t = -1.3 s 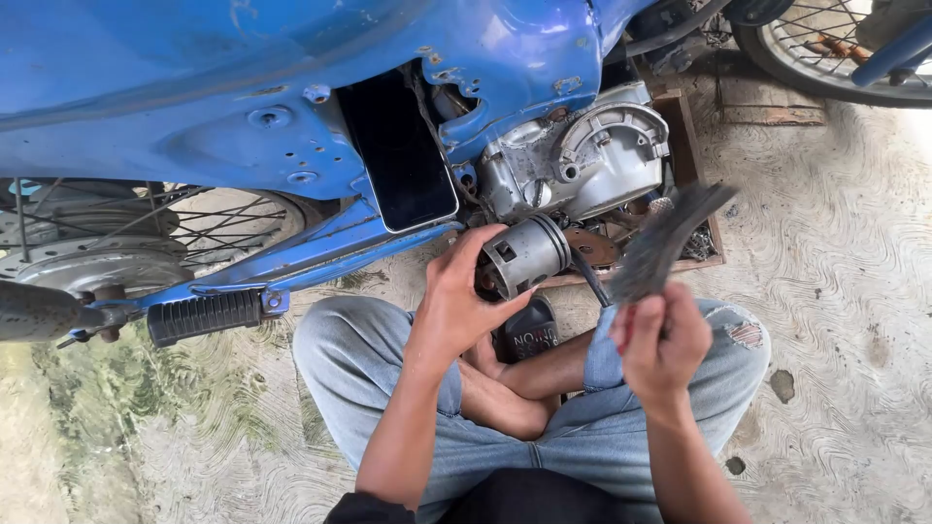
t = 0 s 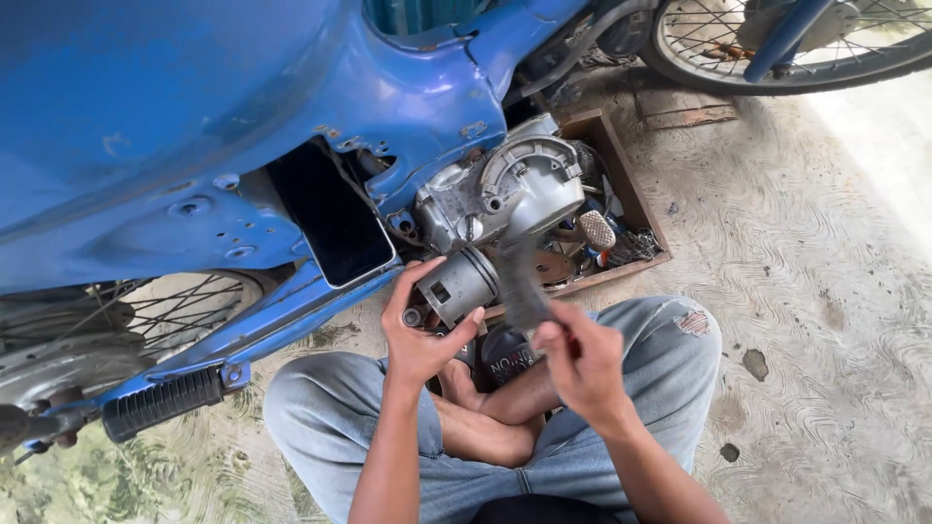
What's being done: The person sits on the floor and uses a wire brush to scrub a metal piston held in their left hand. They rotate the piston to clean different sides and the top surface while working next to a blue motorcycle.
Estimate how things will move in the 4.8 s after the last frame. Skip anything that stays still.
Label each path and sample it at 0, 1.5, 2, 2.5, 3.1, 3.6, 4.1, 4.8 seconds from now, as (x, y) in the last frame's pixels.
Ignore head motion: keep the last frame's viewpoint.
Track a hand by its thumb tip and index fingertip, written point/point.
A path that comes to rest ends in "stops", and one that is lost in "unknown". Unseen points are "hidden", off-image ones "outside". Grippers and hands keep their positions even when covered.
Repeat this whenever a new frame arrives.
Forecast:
wire brush with red handle: (530, 301) (535, 275) (530, 282) (518, 264) (526, 281) (537, 296) (533, 308) (528, 287)
right hand: (543, 319)/(531, 309) (549, 314)/(553, 282) (542, 316)/(546, 283) (539, 305)/(536, 272) (550, 324)/(553, 292) (550, 341)/(559, 308) (549, 355)/(555, 322) (546, 334)/(548, 300)

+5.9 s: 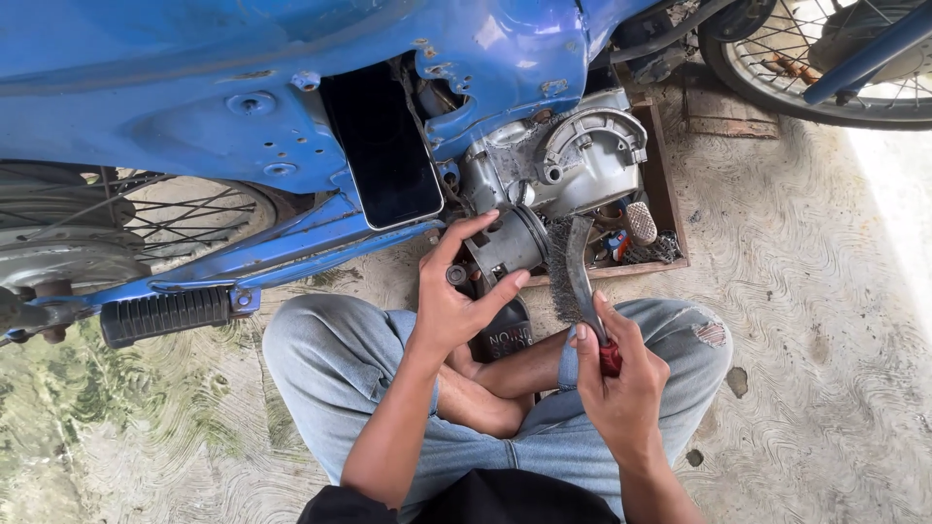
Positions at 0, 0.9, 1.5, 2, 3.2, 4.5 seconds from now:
wire brush with red handle: (577, 281) (569, 233) (571, 233) (593, 249) (567, 231) (568, 271)
right hand: (582, 330)/(601, 297) (579, 279)/(590, 246) (584, 280)/(593, 249) (601, 293)/(615, 261) (577, 274)/(576, 223) (578, 315)/(579, 262)

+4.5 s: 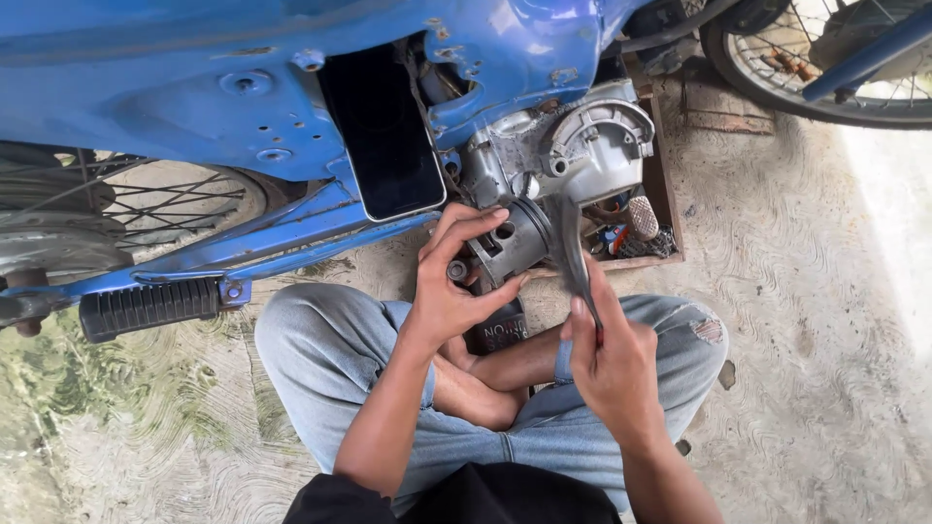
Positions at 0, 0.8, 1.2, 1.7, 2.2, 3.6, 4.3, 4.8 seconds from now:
wire brush with red handle: (572, 262) (568, 255) (578, 244) (570, 243) (554, 206) (569, 237) (581, 259) (564, 238)
right hand: (580, 306)/(584, 252) (576, 302)/(572, 249) (581, 299)/(585, 240) (578, 301)/(582, 245) (572, 271)/(570, 207) (584, 302)/(582, 250) (592, 316)/(589, 273) (584, 300)/(584, 252)

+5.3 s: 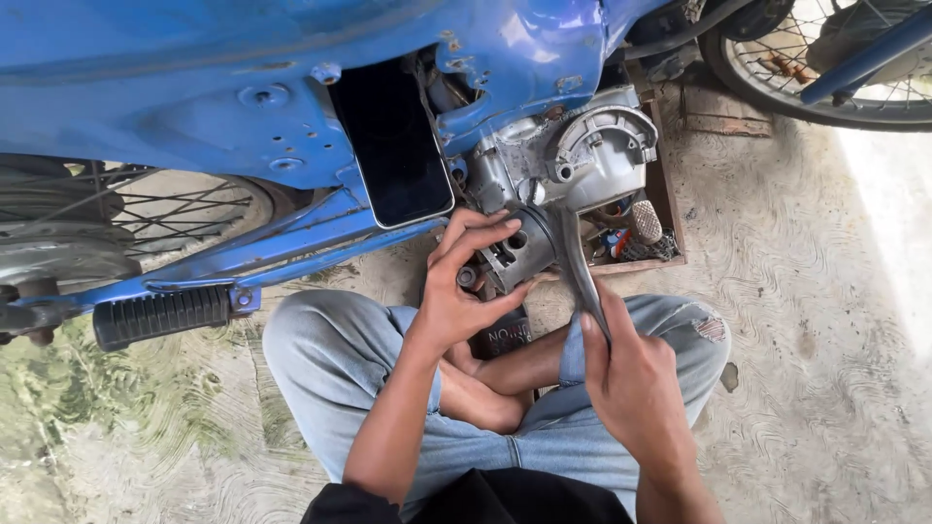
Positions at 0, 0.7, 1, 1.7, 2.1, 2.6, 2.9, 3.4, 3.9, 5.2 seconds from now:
wire brush with red handle: (574, 262) (575, 268) (576, 260) (603, 303) (589, 316) (571, 314) (566, 313) (570, 299) (573, 226) (566, 218)
left hand: (530, 288)/(517, 228) (526, 290)/(517, 226) (527, 286)/(517, 224) (523, 292)/(510, 221) (516, 278)/(504, 222) (513, 259)/(504, 234) (518, 260)/(502, 229) (526, 271)/(505, 225) (531, 262)/(506, 221) (525, 266)/(500, 216)
right hand: (588, 324)/(590, 283) (586, 332)/(583, 293) (586, 316)/(581, 278) (620, 352)/(619, 319) (600, 365)/(608, 315) (580, 361)/(587, 318) (570, 356)/(577, 318) (565, 342)/(580, 309) (585, 277)/(586, 223) (581, 280)/(584, 226)

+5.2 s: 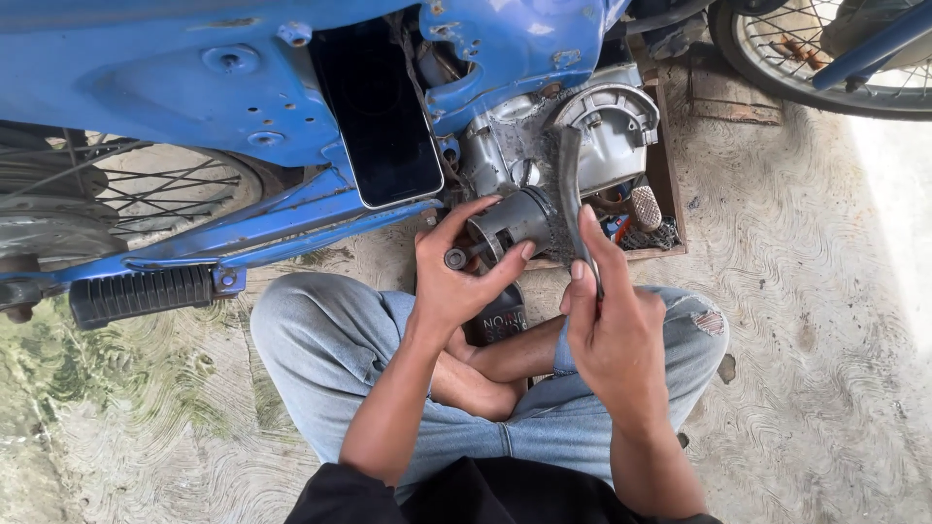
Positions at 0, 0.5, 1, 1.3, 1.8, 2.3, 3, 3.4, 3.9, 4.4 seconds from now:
wire brush with red handle: (568, 204) (570, 202) (577, 199) (587, 250) (581, 254) (584, 266) (588, 226) (626, 264) (594, 252) (587, 267)
left hand: (524, 253)/(500, 200) (527, 255)/(499, 198) (536, 247)/(505, 198) (532, 257)/(502, 198) (531, 258)/(501, 200) (532, 261)/(502, 203) (533, 259)/(501, 200) (531, 265)/(501, 193) (514, 274)/(508, 196) (524, 279)/(521, 212)
right hand: (581, 269)/(587, 212) (587, 273)/(590, 215) (593, 257)/(587, 202) (596, 304)/(605, 256) (593, 310)/(599, 262) (599, 324)/(603, 272) (608, 288)/(611, 230) (627, 318)/(643, 270) (597, 307)/(613, 254) (584, 317)/(601, 268)

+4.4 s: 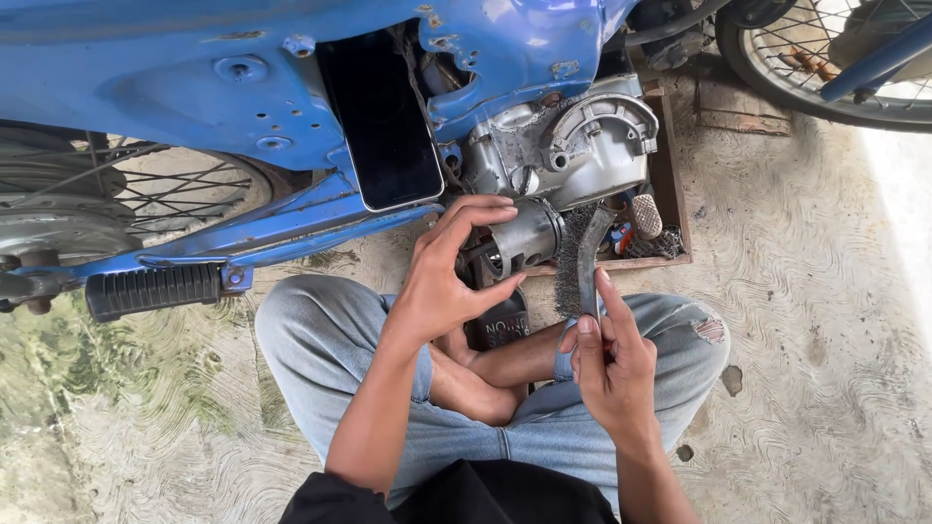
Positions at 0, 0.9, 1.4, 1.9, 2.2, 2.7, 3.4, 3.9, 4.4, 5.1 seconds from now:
gray metal piston: (521, 236) (520, 231) (512, 235) (509, 237) (512, 236) (513, 241) (512, 240) (509, 237) (509, 225) (502, 230)
wire brush with red handle: (584, 271) (588, 270) (580, 259) (577, 236) (577, 257) (578, 263) (560, 222) (569, 249) (571, 268) (563, 236)
left hand: (520, 283)/(515, 217) (517, 280)/(509, 211) (520, 274)/(501, 213) (520, 274)/(496, 217) (519, 274)/(494, 218) (520, 275)/(498, 219) (519, 271)/(499, 216) (512, 281)/(497, 221) (532, 265)/(500, 197) (520, 266)/(500, 192)
right hand: (582, 321)/(598, 271) (592, 318)/(604, 273) (591, 303)/(597, 253) (584, 283)/(595, 231) (580, 298)/(594, 255) (584, 302)/(594, 261) (589, 282)/(575, 226) (588, 315)/(592, 252) (574, 307)/(586, 260) (572, 288)/(579, 234)

